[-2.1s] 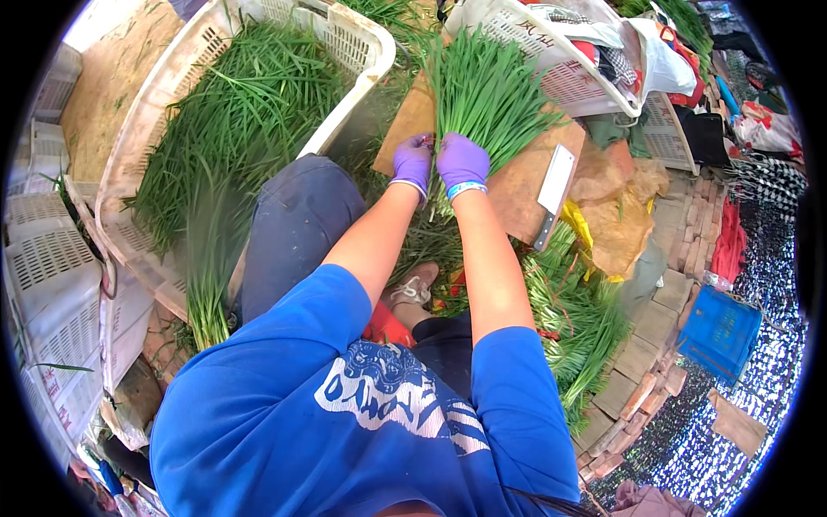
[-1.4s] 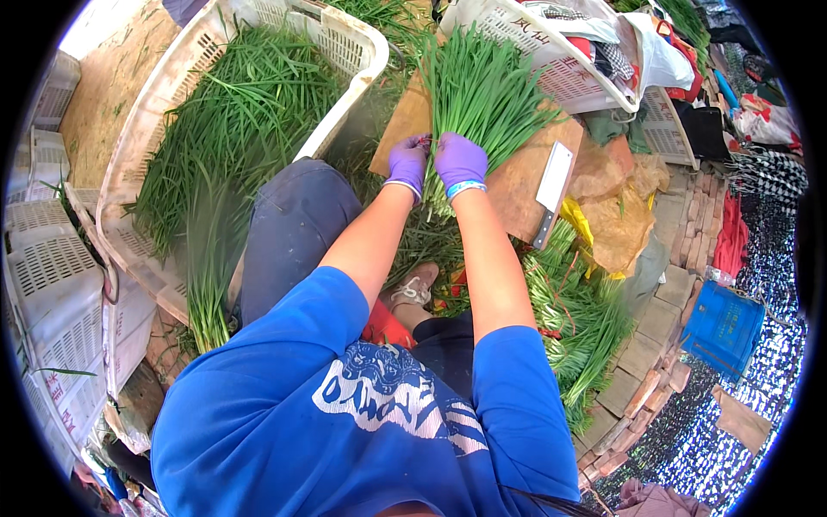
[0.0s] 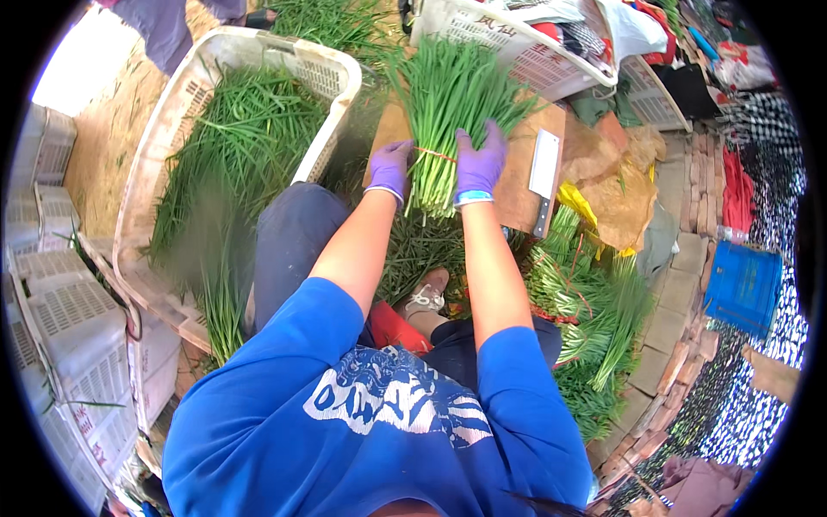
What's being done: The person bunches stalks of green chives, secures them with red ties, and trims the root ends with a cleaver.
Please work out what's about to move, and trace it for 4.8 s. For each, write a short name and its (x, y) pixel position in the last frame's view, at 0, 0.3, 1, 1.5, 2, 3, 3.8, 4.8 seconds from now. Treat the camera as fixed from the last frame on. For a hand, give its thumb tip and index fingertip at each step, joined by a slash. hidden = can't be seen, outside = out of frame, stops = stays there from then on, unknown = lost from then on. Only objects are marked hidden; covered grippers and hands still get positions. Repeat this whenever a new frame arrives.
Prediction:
bunch of green chives with red tie: (447, 116) (451, 118) (440, 114) (439, 117) (438, 115) (443, 119) (434, 118) (444, 172)
left hand: (416, 144)/(417, 144) (408, 124)/(398, 122) (403, 127)/(387, 132) (396, 118)/(383, 134) (396, 118)/(389, 128) (409, 117)/(394, 108) (433, 180)/(397, 117) (403, 210)/(399, 187)
right hand: (451, 137)/(477, 127) (416, 157)/(481, 146) (403, 162)/(462, 142) (403, 161)/(461, 141) (402, 158)/(458, 139) (454, 158)/(463, 155) (445, 158)/(445, 158) (426, 226)/(425, 208)

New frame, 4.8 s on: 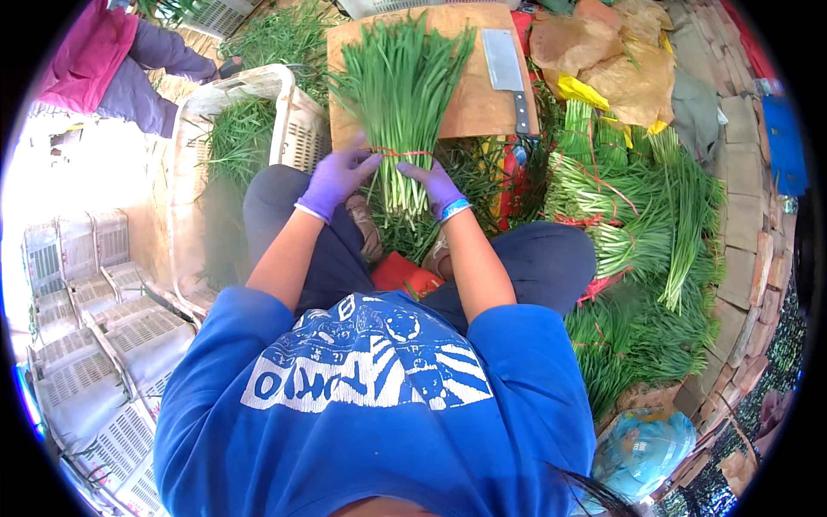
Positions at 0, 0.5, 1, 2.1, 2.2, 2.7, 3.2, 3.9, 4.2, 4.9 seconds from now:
bunch of green chives with red tie: (402, 114) (401, 118) (405, 115) (460, 143) (472, 141) (561, 169) (535, 117) (454, 23) (475, 3) (446, 128)
single loose chive stalk: hidden hidden hidden (165, 275) (144, 287) hidden hidden hidden hidden hidden
left hand: (378, 163)/(371, 145) (389, 146)/(387, 142) (402, 194)/(393, 197) (174, 337)/(178, 322) (175, 331)/(180, 320) (254, 321)/(234, 300) (460, 224)/(453, 130) (448, 71)/(441, 43) (448, 63)/(446, 26) (361, 72)/(358, 52)
right hand: (401, 168)/(405, 154) (403, 179)/(411, 162) (425, 166)/(413, 167) (485, 194)/(467, 180) (505, 202)/(485, 182) (574, 280)/(564, 235) (463, 227)/(486, 160) (441, 69)/(445, 47) (449, 49)/(456, 27) (523, 103)/(523, 87)

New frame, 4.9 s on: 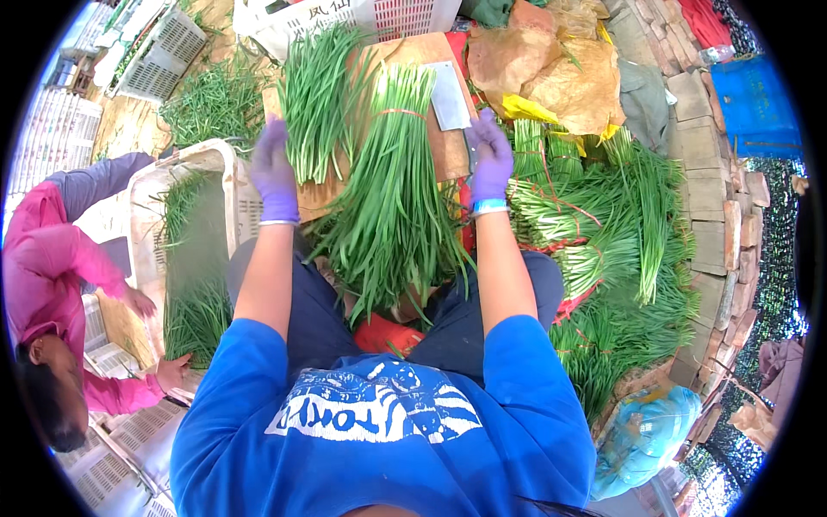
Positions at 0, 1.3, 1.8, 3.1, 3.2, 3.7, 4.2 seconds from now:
bunch of green chives with red tie: (394, 181) (328, 236) (322, 354) (353, 336) (355, 336) (378, 338) (398, 362)
left hand: (297, 140)/(290, 118) (273, 208)/(327, 178) (287, 324)/(339, 261) (305, 336)/(358, 286) (308, 337)/(362, 288) (339, 351)/(382, 283) (377, 371)/(421, 286)
right hand: (468, 139)/(466, 122) (374, 359)/(362, 335) (361, 342)/(354, 343) (353, 336)/(355, 333) (362, 330)/(356, 327) (603, 132)/(600, 33) (414, 336)/(393, 334)

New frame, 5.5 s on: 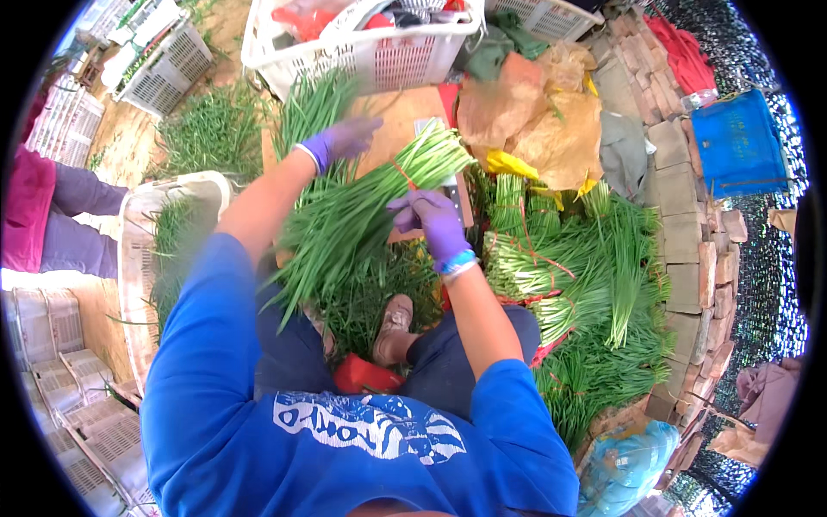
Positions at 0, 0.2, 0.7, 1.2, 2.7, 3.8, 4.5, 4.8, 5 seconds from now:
bunch of green chives with red tie: (366, 204) (360, 217) (364, 200) (358, 204) (334, 197) (331, 199) (321, 198) (327, 190) (347, 196)
steel cleaver with black handle: (435, 145) (435, 145) (435, 145) (435, 145) (488, 153) (426, 189) (415, 207) (427, 169) (439, 178)
left hand: (385, 129)/(377, 129) (389, 198)/(376, 142) (417, 187)/(392, 150) (406, 196)/(395, 175) (390, 235)/(396, 162) (407, 202)/(402, 185) (396, 211)/(391, 178) (404, 207)/(402, 174) (390, 220)/(392, 169)
right hand: (417, 198)/(402, 206) (423, 192)/(414, 197) (444, 181)/(443, 197) (382, 135)/(382, 142) (469, 201)/(472, 192) (422, 222)/(422, 225) (411, 238)/(412, 235) (422, 208)/(427, 200) (423, 216)/(447, 197)

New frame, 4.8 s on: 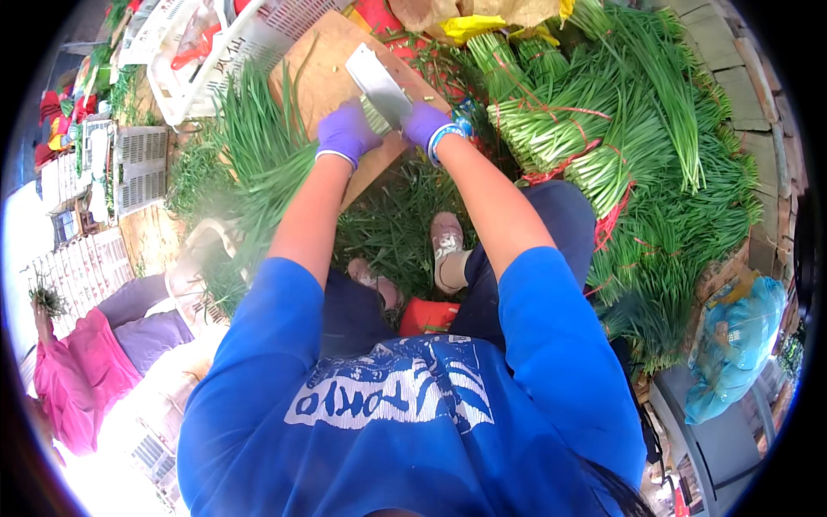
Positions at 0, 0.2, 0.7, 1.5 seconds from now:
bunch of green chives with red tie: (300, 168) (310, 165) (327, 327) (702, 323)
steel cleaver with black handle: (380, 85) (385, 90) (435, 101) (435, 101)
left hand: (380, 135)/(361, 106) (364, 159)/(336, 112) (388, 368)/(266, 335) (318, 255)/(319, 240)
right hand: (403, 123)/(407, 111) (398, 134)/(414, 100) (338, 354)/(327, 267) (720, 377)/(739, 341)

